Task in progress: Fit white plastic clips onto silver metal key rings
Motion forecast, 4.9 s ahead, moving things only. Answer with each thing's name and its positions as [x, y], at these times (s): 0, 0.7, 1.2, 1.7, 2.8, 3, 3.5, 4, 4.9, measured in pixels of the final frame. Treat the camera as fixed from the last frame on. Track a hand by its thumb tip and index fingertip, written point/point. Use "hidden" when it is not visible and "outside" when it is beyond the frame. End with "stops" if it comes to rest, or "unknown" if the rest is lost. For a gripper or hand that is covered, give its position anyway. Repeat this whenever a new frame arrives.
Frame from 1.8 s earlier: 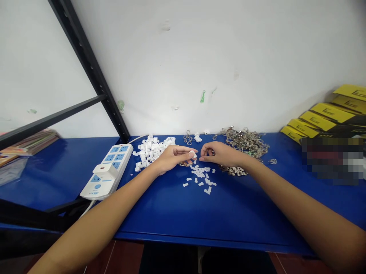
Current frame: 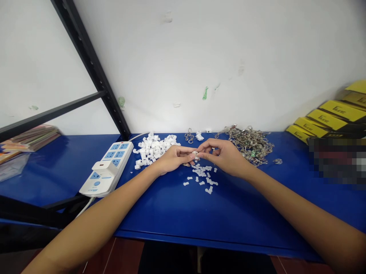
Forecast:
white plastic clip: [196, 156] [196, 154] [196, 155] [197, 156] [193, 152] [195, 154] [199, 130] hidden hidden
left hand: [198, 156]/[203, 151] [197, 155]/[202, 151] [199, 156]/[202, 152] [199, 156]/[202, 153] [196, 151]/[199, 151] [197, 154]/[200, 148] [189, 142]/[196, 153] [180, 139]/[182, 145] [197, 145]/[196, 149]
right hand: [197, 154]/[198, 154] [201, 152]/[200, 155] [202, 151]/[199, 154] [203, 151]/[198, 155] [201, 155]/[190, 149] [197, 160]/[190, 153] [196, 133]/[201, 132] [183, 145]/[181, 143] [203, 158]/[202, 158]

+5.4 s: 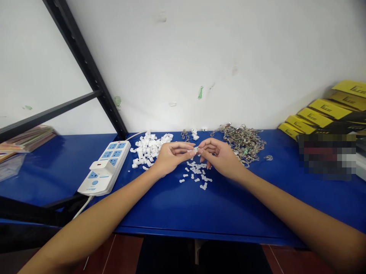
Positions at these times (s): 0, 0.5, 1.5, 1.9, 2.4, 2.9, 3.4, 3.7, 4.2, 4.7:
white plastic clip: [196, 150] [199, 151] [190, 146] [189, 145] [189, 144] [185, 139] [190, 142] [195, 149] stops
silver metal key ring: hidden hidden hidden hidden hidden hidden [201, 155] [197, 158] [195, 156] [194, 156]
left hand: [196, 152]/[194, 149] [198, 152]/[201, 158] [194, 151]/[194, 149] [190, 146]/[192, 147] [191, 147]/[193, 146] [187, 142]/[189, 142] [191, 149]/[192, 145] [197, 156]/[198, 150] [196, 153]/[196, 149] [195, 153]/[196, 149]
right hand: [197, 149]/[200, 149] [201, 150]/[199, 148] [218, 142]/[219, 144] [210, 152]/[209, 152] [234, 138]/[247, 141] [237, 123]/[242, 123] [199, 151]/[195, 152] [196, 153]/[196, 151] [196, 153]/[195, 149] [196, 152]/[198, 156]

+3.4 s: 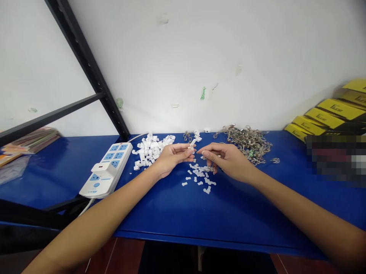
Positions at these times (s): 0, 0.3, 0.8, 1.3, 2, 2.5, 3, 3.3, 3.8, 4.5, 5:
white plastic clip: [193, 144] [198, 151] stops
silver metal key ring: [205, 158] [201, 161] [198, 158] [197, 159] [197, 159] [195, 161] [189, 163] stops
left hand: [194, 151]/[195, 147] [201, 158]/[201, 152] [199, 155]/[199, 151] [198, 156]/[199, 151] [198, 156]/[200, 151] [198, 156]/[199, 152] [195, 152]/[197, 156] [197, 154]/[199, 157] stops
right hand: [202, 153]/[198, 155] [199, 156]/[199, 154] [200, 155]/[199, 151] [199, 155]/[201, 158] [199, 155]/[202, 159] [199, 156]/[199, 161] [208, 157]/[208, 160] [215, 148]/[216, 150] [209, 159]/[216, 158] [204, 155]/[206, 157] [199, 154]/[199, 157]

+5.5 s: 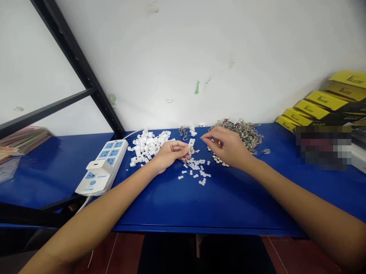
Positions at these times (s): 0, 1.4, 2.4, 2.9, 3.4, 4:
right hand: [205, 141]/[201, 143] [196, 148]/[196, 150] [207, 146]/[209, 147] [199, 145]/[202, 146] [195, 147]/[195, 149] [194, 155]/[187, 150]

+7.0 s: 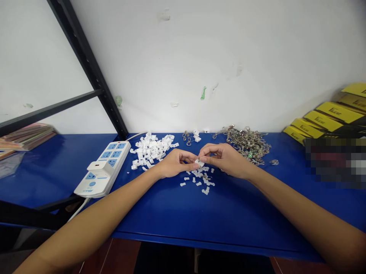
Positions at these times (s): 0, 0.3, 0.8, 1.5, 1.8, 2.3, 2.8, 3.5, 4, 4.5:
white plastic clip: [200, 163] [200, 163] [200, 164] [198, 162] [198, 163] [198, 161] [199, 160] [191, 147] [190, 147] [193, 149]
silver metal key ring: [194, 171] [195, 172] [196, 174] [197, 175] [199, 175] [202, 173] [202, 169] [196, 157] [201, 153] [202, 155]
left hand: [201, 167]/[202, 164] [201, 167]/[204, 163] [201, 167]/[203, 168] [199, 164]/[204, 163] [200, 164]/[203, 164] [202, 163]/[203, 163] [202, 162]/[203, 162] [194, 149]/[194, 145] [194, 151]/[194, 145] [196, 152]/[197, 148]
right hand: [201, 158]/[200, 162] [201, 160]/[201, 164] [200, 161]/[202, 167] [198, 160]/[198, 163] [198, 162]/[197, 163] [198, 157]/[197, 157] [199, 156]/[197, 156] [197, 161]/[197, 162] [203, 148]/[206, 159] [201, 151]/[200, 151]

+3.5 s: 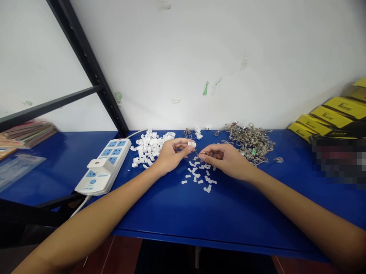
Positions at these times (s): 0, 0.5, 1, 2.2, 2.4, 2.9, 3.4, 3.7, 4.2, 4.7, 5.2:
white plastic clip: hidden hidden hidden hidden [163, 139] [189, 139] [199, 148] [197, 146] [196, 145] [196, 146] [203, 149]
silver metal key ring: hidden hidden hidden hidden hidden hidden hidden hidden [249, 157] [230, 146] [204, 157]
left hand: [196, 146]/[195, 143] [196, 148]/[196, 142] [198, 150]/[198, 145] [207, 177]/[201, 178] [206, 179]/[193, 181] [183, 134]/[192, 144] [200, 152]/[203, 147] [196, 147]/[198, 144] [196, 146]/[189, 147] [197, 147]/[196, 139] [203, 154]/[200, 147]
right hand: [199, 158]/[199, 159] [205, 145]/[208, 156] [203, 148]/[202, 148] [174, 134]/[177, 137] [163, 142]/[168, 143] [193, 139]/[198, 141] [208, 144]/[210, 146] [249, 128]/[253, 131] [247, 154]/[258, 154] [227, 150]/[234, 151] [204, 158]/[207, 159]

